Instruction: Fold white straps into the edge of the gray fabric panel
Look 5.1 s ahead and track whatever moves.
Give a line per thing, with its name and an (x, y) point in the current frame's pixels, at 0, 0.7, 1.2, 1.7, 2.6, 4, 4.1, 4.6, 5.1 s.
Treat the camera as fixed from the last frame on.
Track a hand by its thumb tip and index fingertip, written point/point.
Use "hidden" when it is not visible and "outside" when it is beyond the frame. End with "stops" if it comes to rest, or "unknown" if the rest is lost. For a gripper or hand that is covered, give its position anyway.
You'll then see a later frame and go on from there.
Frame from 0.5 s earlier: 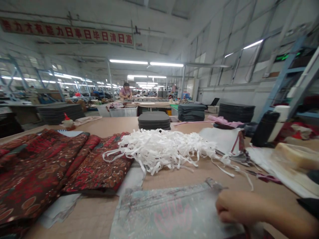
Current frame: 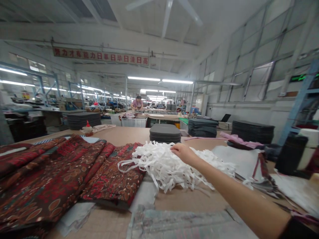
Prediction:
white strap: hidden (195, 156) (197, 189) (196, 187) (174, 229) (180, 237) (179, 237) (179, 237) (185, 235)
right hand: (173, 154)/(171, 156) (195, 145)/(195, 149) (205, 151)/(205, 149) (213, 152)/(212, 152) (188, 233)/outside (216, 231)/(217, 233) (216, 230)/(216, 234) (216, 230)/(218, 237) (215, 229)/(216, 235)

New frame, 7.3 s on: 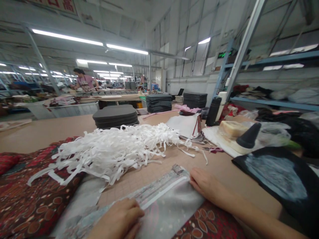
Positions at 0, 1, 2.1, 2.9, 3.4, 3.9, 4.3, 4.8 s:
white strap: (163, 191) (178, 178) hidden hidden hidden hidden hidden hidden
gray fabric panel with red patterned reverse: (160, 209) (175, 205) (147, 225) (136, 237) outside outside stops
left hand: (138, 222)/(145, 223) (173, 189)/(177, 187) (122, 232)/(135, 217) outside outside outside outside outside
right hand: (192, 180)/(192, 183) (186, 177)/(182, 181) (153, 215)/(151, 216) (138, 228)/(135, 230) (135, 224)/(126, 233) outside outside outside

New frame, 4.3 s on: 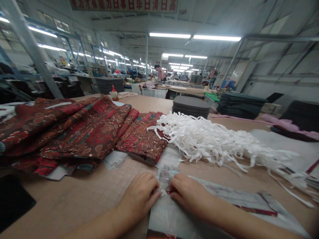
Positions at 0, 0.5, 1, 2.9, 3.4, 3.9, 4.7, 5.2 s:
gray fabric panel with red patterned reverse: (204, 220) (208, 221) (207, 220) (219, 215) (242, 233) (245, 234) (211, 213) (228, 232)
left hand: (158, 191)/(157, 192) (163, 201)/(160, 195) (162, 194)/(162, 196) (191, 194)/(195, 203) (276, 213)/(278, 214) (276, 216)/(279, 215) unknown
right hand: (173, 193)/(172, 195) (183, 206)/(183, 205) (179, 192)/(173, 188) (284, 220)/(270, 218) (291, 216)/(279, 213) (282, 211)/(279, 210) (276, 203)/(278, 203) (274, 236)/(267, 236)

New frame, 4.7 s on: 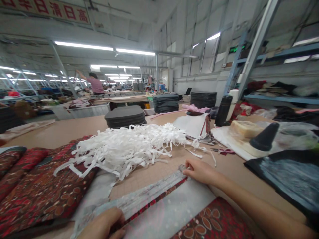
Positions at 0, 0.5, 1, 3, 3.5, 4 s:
gray fabric panel with red patterned reverse: (159, 212) (166, 223) outside hidden hidden hidden
gray fabric panel with red patterned reverse: hidden (136, 228) (139, 221) (133, 228) (140, 206) (140, 206)
right hand: (185, 171)/(187, 169) (177, 205)/(175, 208) (159, 200)/(158, 205) (114, 227)/outside (114, 174)/(112, 179) (122, 150)/(121, 151)

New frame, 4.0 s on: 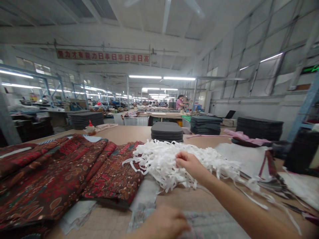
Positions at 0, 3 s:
right hand: (176, 162)/(175, 163) (214, 238)/(213, 237)

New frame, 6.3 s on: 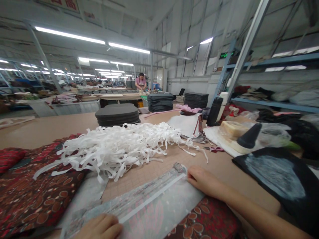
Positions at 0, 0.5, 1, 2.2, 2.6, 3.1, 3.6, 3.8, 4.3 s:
white strap: (152, 198) (174, 181) (173, 181) hidden hidden hidden hidden hidden hidden
gray fabric panel with red patterned reverse: (155, 210) (167, 202) (168, 204) (145, 220) (144, 223) (145, 225) (156, 213) (158, 212) (157, 217)
right hand: (191, 178)/(190, 181) (190, 177)/(186, 179) (186, 178)/(182, 180) (153, 217)/(148, 215) (152, 208)/(148, 211) (111, 235)/outside outside outside outside

